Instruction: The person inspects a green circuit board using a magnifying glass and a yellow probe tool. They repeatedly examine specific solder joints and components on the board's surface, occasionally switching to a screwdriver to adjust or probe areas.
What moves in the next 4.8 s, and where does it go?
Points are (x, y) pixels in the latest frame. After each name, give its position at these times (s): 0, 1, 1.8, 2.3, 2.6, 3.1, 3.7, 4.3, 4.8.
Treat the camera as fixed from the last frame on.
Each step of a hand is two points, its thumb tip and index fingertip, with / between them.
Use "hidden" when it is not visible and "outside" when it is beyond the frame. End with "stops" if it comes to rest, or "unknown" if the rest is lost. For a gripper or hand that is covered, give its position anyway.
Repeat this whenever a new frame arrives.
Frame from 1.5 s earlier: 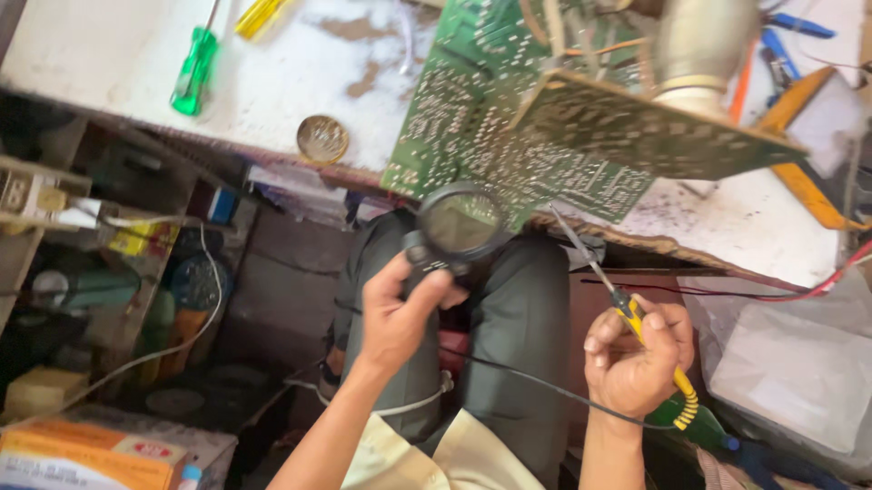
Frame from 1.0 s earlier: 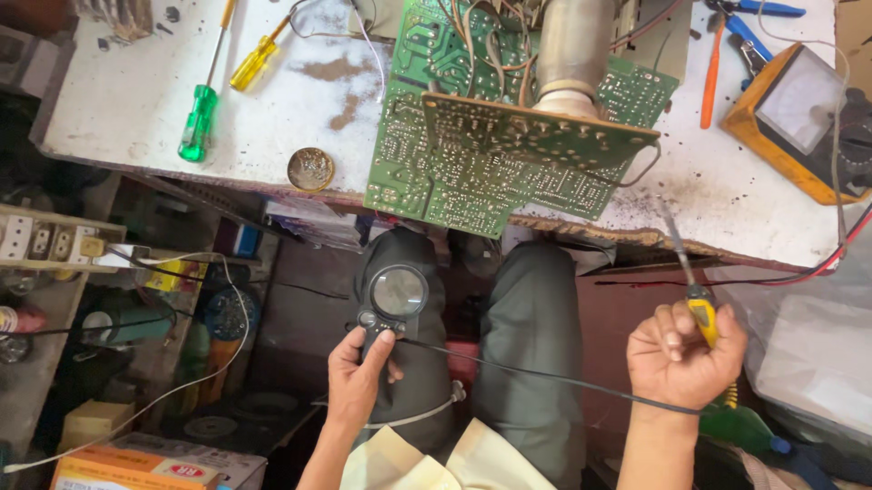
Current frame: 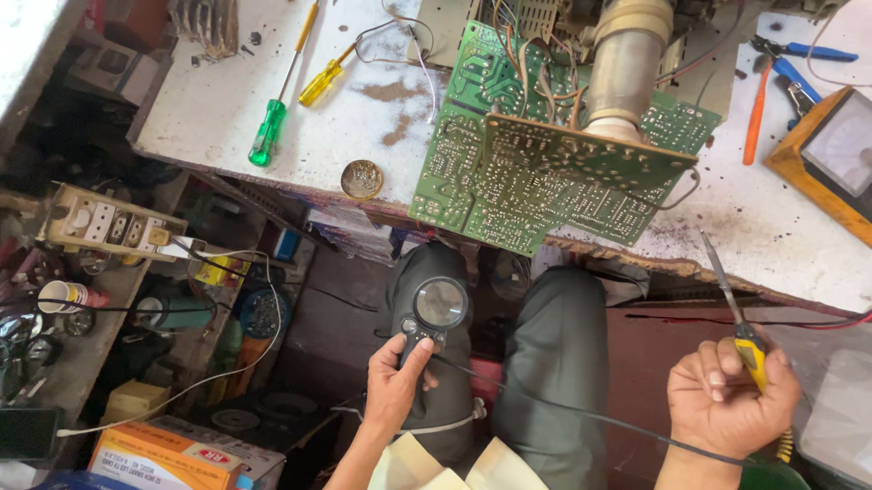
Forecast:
black magnifying glass: (433, 320) (413, 358) (295, 349) (245, 373) (277, 366) (289, 337) (282, 286) (303, 284) (293, 298)
yellow soldering iron: (745, 340) (712, 332) (258, 242) (112, 75) (178, 96) (179, 106) stops
left hand: (428, 343)/(435, 346) (403, 380)/(407, 390) (273, 387)/(283, 388) (227, 402)/(240, 400) (260, 398)/(267, 393) (263, 372)/(273, 367) (294, 312)/(299, 312) (287, 322)/(295, 325) (274, 332)/(279, 331)
right hand: (779, 362)/(751, 352) (750, 352)/(722, 331) (221, 265)/(214, 237) (63, 80)/(51, 43) (190, 133)/(159, 91) (184, 216)/(169, 205) (757, 258)/(760, 250) (659, 91)/(665, 82) unknown

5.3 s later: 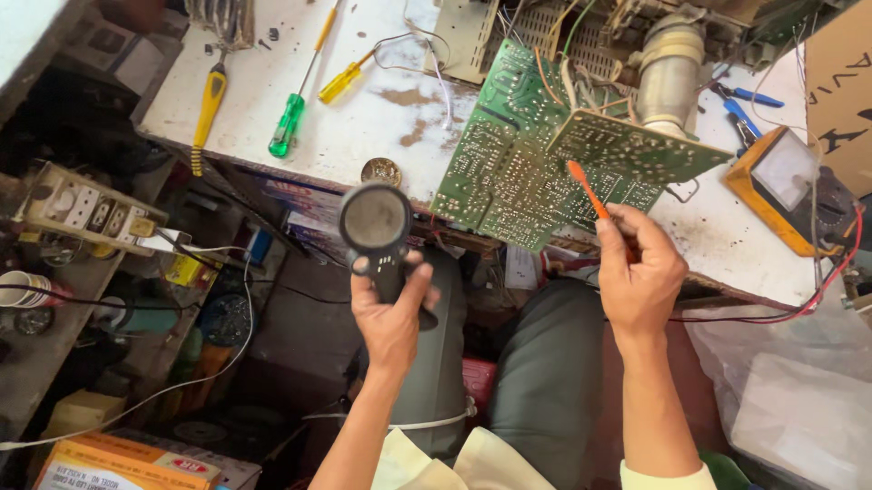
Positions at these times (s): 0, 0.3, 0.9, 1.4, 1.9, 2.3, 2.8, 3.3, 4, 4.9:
black magnifying glass: (380, 245) (404, 197) (417, 192) (416, 196) (416, 198) (315, 174) (365, 132) (361, 117) stops
orange toothbrush: (597, 204) (601, 204) (594, 205) (582, 220) (598, 213) (716, 212) (682, 212) (707, 221) stops
small yellow screwdriver: (345, 78) (345, 78) (345, 78) (345, 78) (345, 78) (345, 78) (345, 78) (386, 173) (445, 312) (489, 330)
left hand: (423, 270)/(399, 257) (458, 221)/(430, 213) (465, 217)/(439, 209) (463, 218)/(439, 210) (448, 226)/(431, 222) (319, 205)/(290, 189) (337, 120)/(320, 120) unknown
right hand: (604, 221)/(613, 207) (608, 222)/(613, 218) (593, 223)/(601, 235) (592, 228)/(598, 239) (602, 234)/(608, 241) (720, 246)/(715, 246) (707, 227)/(709, 219) (698, 287)/(715, 269) (450, 331)/(440, 296) (481, 338)/(483, 320)

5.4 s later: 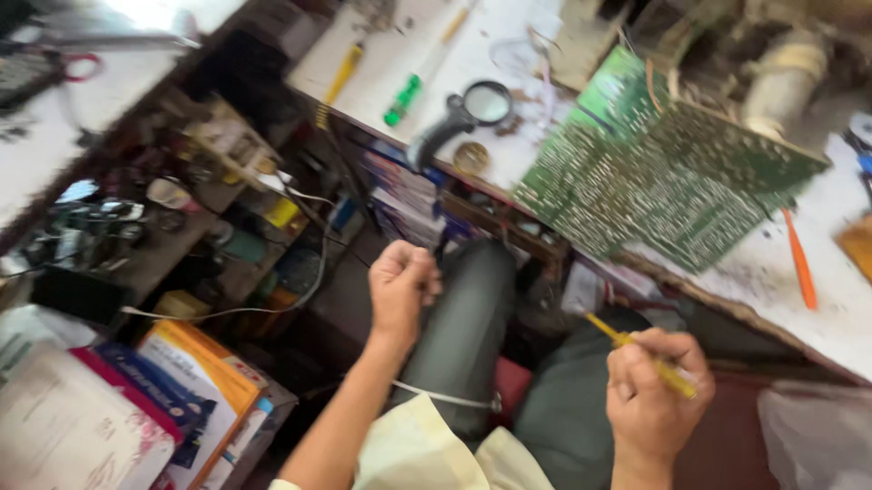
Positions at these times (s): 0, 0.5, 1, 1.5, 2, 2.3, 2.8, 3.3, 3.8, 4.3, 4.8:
black magnifying glass: (466, 114) (466, 114) (466, 114) (470, 113) (459, 117) (498, 161) (480, 160) (608, 264) (618, 259) stops
small yellow screwdriver: (638, 350) (641, 404) (641, 454) (697, 445) (713, 377) (720, 347) (729, 311) (727, 360) (687, 293) (675, 282) (682, 280)
left hand: (434, 263)/(433, 277) (504, 305)/(494, 296) (458, 152)/(437, 115) (450, 138)/(437, 118) (447, 159)/(429, 140) (492, 203)/(480, 182) (484, 200)/(472, 178) (594, 291)/(597, 287) (610, 289)/(615, 265) stops
right hand: (627, 350)/(636, 351) (658, 374)/(637, 390) (635, 489)/(600, 473) (801, 432)/(766, 409) (755, 279)/(745, 273) (722, 256)/(725, 257) (702, 288)/(706, 280) (830, 343)/(718, 324) (653, 249)/(670, 250) (633, 221)/(641, 215) (638, 230)/(651, 220)

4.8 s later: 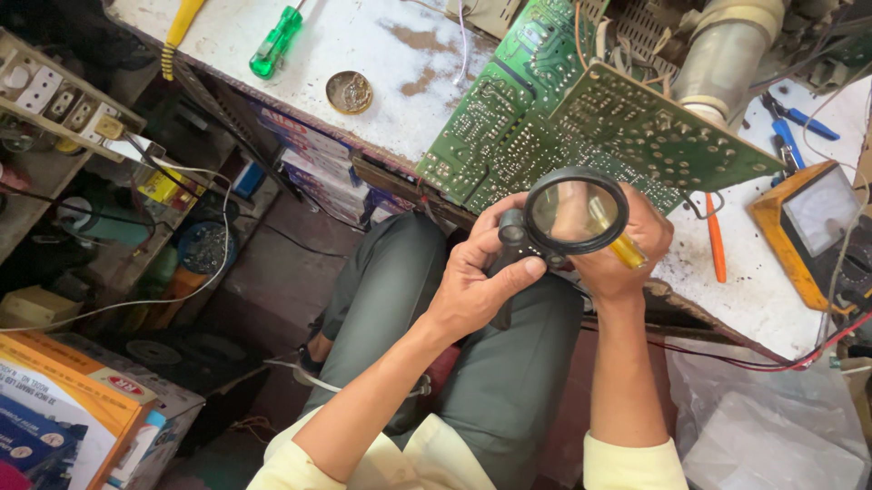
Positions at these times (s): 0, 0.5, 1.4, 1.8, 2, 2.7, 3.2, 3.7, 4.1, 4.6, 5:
black magnifying glass: (548, 230) (548, 229) (550, 230) (551, 230) (551, 230) (553, 232) (551, 231) (552, 232) (550, 232) (547, 232) (480, 226)
small yellow screwdriver: (617, 242) (614, 243) (611, 242) (616, 245) (612, 241) (618, 245) (623, 241) (628, 240) (629, 239) (624, 243) (787, 292)
left hand: (538, 270)/(546, 241) (539, 269)/(544, 240) (540, 269)/(547, 240) (541, 269)/(548, 241) (541, 269)/(547, 242) (542, 272)/(548, 245) (542, 271)/(548, 245) (542, 273)/(548, 246) (540, 272)/(547, 246) (539, 271)/(546, 243) (465, 263)/(474, 243)
right hand: (569, 197)/(583, 185) (566, 192)/(578, 184) (561, 206)/(585, 191) (566, 199)/(588, 191) (565, 205)/(588, 192) (565, 196)/(587, 194) (569, 193)/(587, 189) (570, 194)/(586, 184) (570, 197)/(587, 185) (575, 197)/(589, 188) (769, 236)/(733, 233)

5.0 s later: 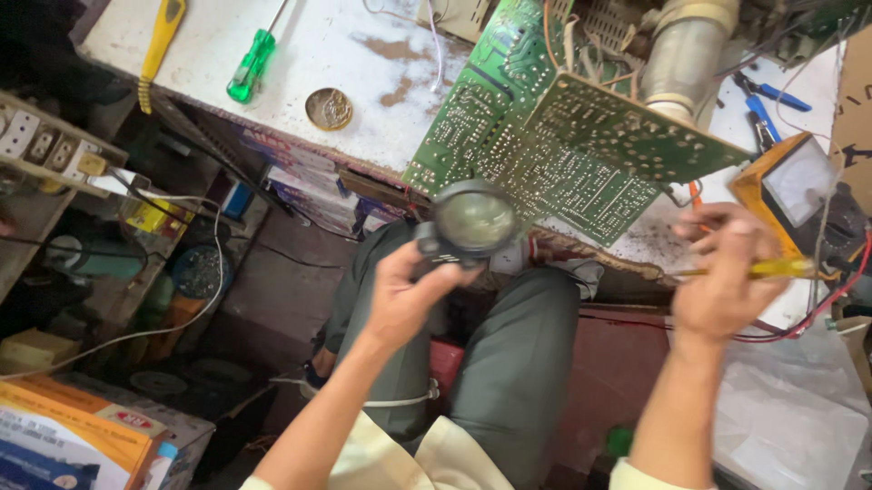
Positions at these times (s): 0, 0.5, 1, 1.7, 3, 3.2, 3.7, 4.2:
black magnifying glass: (463, 235) (359, 214) (397, 109) (408, 89) stops
orange toothbrush: (696, 199) (731, 189) (681, 243) (619, 184) (614, 213) (673, 221) (692, 250) (701, 271)
small yellow screwdriver: (763, 269) (730, 202) (682, 273) (621, 212) (629, 262) (673, 263) (668, 255) (672, 256)
large green circuit board: (531, 143) (531, 143) (531, 143) (531, 143) (555, 157) (557, 152) (551, 152) (547, 141)
left hand: (452, 274)/(459, 253) (364, 242)/(368, 244) (396, 133)/(401, 125) (406, 131)/(375, 88) (474, 193)/(447, 172) (469, 196)/(448, 177) (455, 200)/(439, 186) (458, 226)/(453, 220)
right hand: (740, 217)/(707, 218) (721, 211)/(737, 219) (662, 258)/(676, 248) (581, 203)/(588, 229) (602, 235)/(612, 232) (649, 236)/(654, 234) (638, 231)/(632, 235) (639, 239)/(637, 250)

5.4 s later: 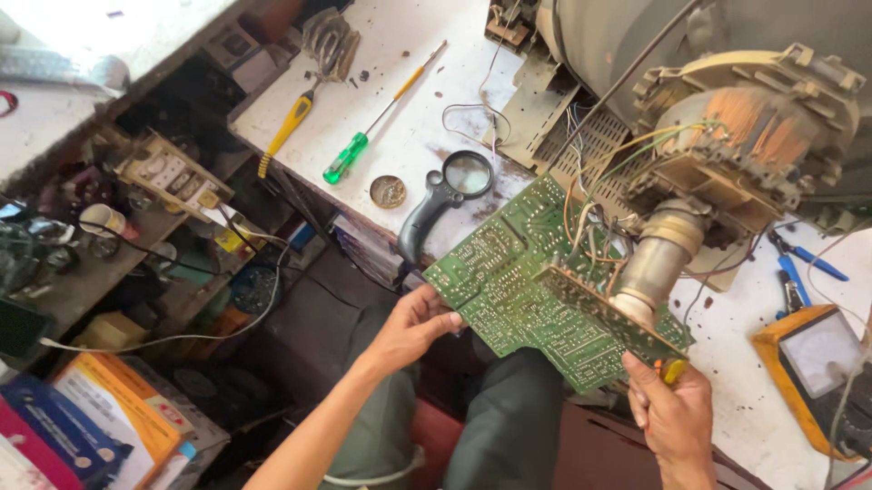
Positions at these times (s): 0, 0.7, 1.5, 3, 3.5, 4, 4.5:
orange toothbrush: (658, 367) (640, 370) (658, 368) (671, 366) (639, 399) (655, 419) (609, 402)
small yellow screwdriver: (672, 370) (652, 375) (672, 376) (684, 373) (664, 367) (687, 397) (642, 377)
large green circuit board: (552, 293) (534, 295) (559, 286) (565, 289) (549, 295) (549, 304) (524, 292)
left hand: (458, 316)/(466, 292) (440, 344)/(446, 316) (366, 415)/(386, 373) (302, 389)/(316, 363) (437, 303)/(432, 294) (430, 284)/(430, 278) (410, 266)/(415, 256)
right hand: (631, 358)/(635, 365) (619, 356)/(623, 369) (635, 354)/(637, 372) (648, 353)/(648, 371) (635, 349)/(634, 361) (645, 374)/(647, 384) (614, 356)/(617, 370)

